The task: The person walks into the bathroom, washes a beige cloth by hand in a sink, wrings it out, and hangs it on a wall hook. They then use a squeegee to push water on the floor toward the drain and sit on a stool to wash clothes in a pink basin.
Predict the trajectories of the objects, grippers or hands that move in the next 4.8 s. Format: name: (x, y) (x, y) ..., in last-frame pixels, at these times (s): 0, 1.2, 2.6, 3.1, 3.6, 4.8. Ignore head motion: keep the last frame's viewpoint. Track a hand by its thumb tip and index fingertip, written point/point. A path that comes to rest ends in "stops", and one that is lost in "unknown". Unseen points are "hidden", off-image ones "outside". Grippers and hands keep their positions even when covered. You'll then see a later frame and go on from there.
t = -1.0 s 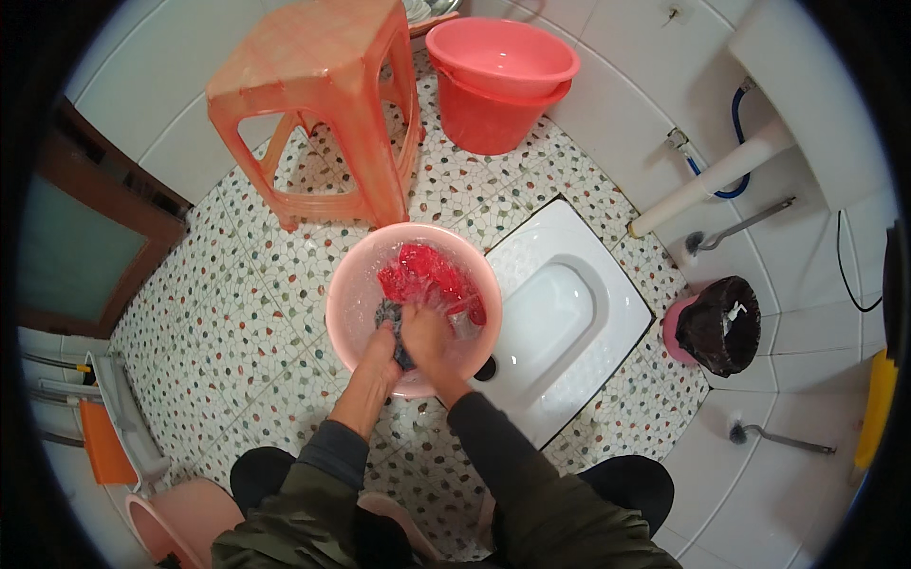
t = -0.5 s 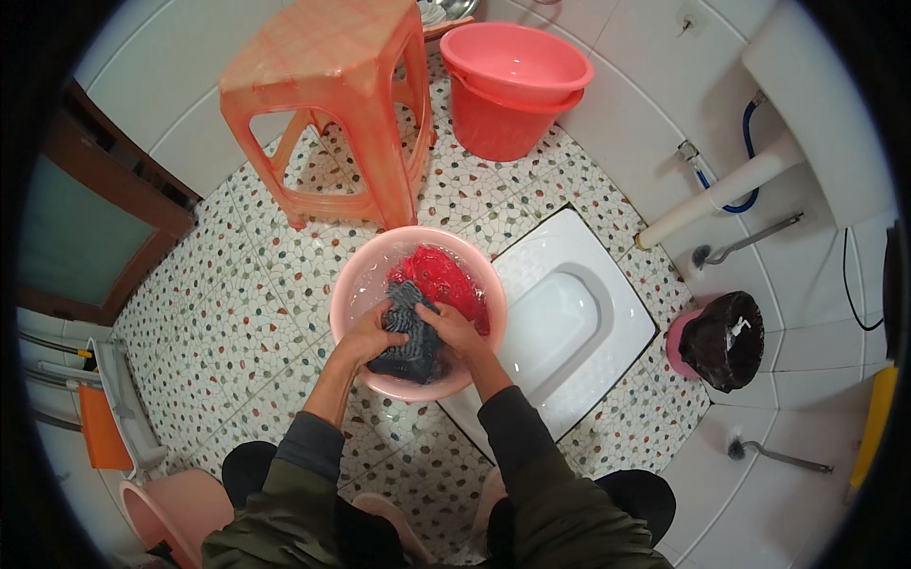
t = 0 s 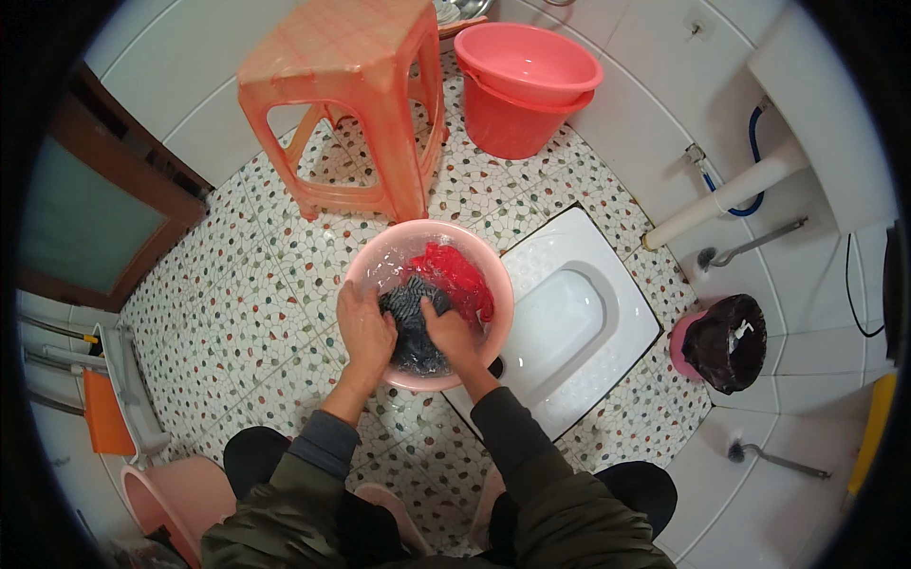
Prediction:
dark gray striped garment: (414, 326) (403, 325) (390, 332) (406, 333) (388, 318) (392, 323)
left hand: (388, 315)/(379, 299) (385, 300)/(404, 308) (375, 306)/(401, 306) (399, 316)/(411, 311) (374, 296)/(397, 296) (383, 302)/(401, 300)
right hand: (429, 301)/(449, 314) (419, 295)/(426, 299) (388, 304)/(394, 300) (409, 293)/(414, 297) (377, 317)/(384, 317) (391, 300)/(393, 305)

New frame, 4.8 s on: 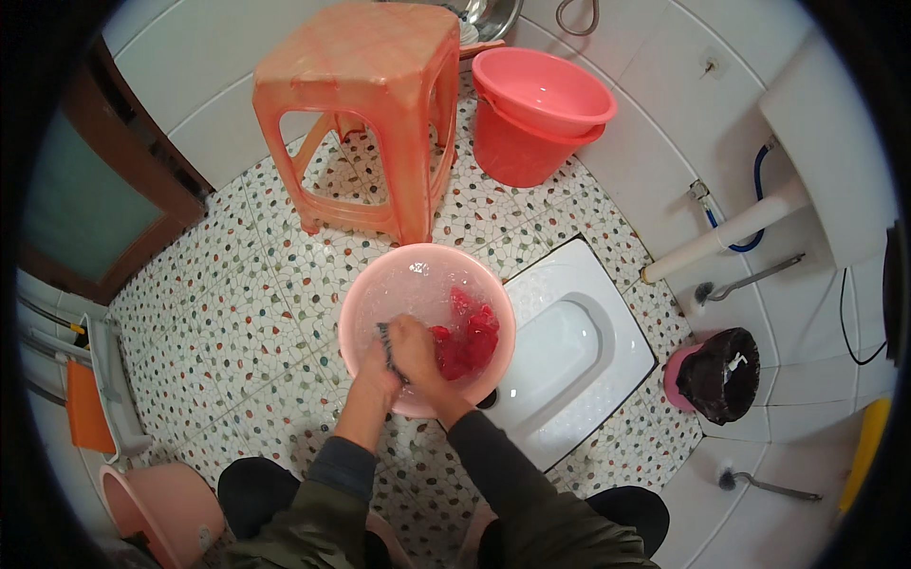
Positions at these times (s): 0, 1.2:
right hand: (390, 324)/(391, 329) (408, 301)/(411, 309)

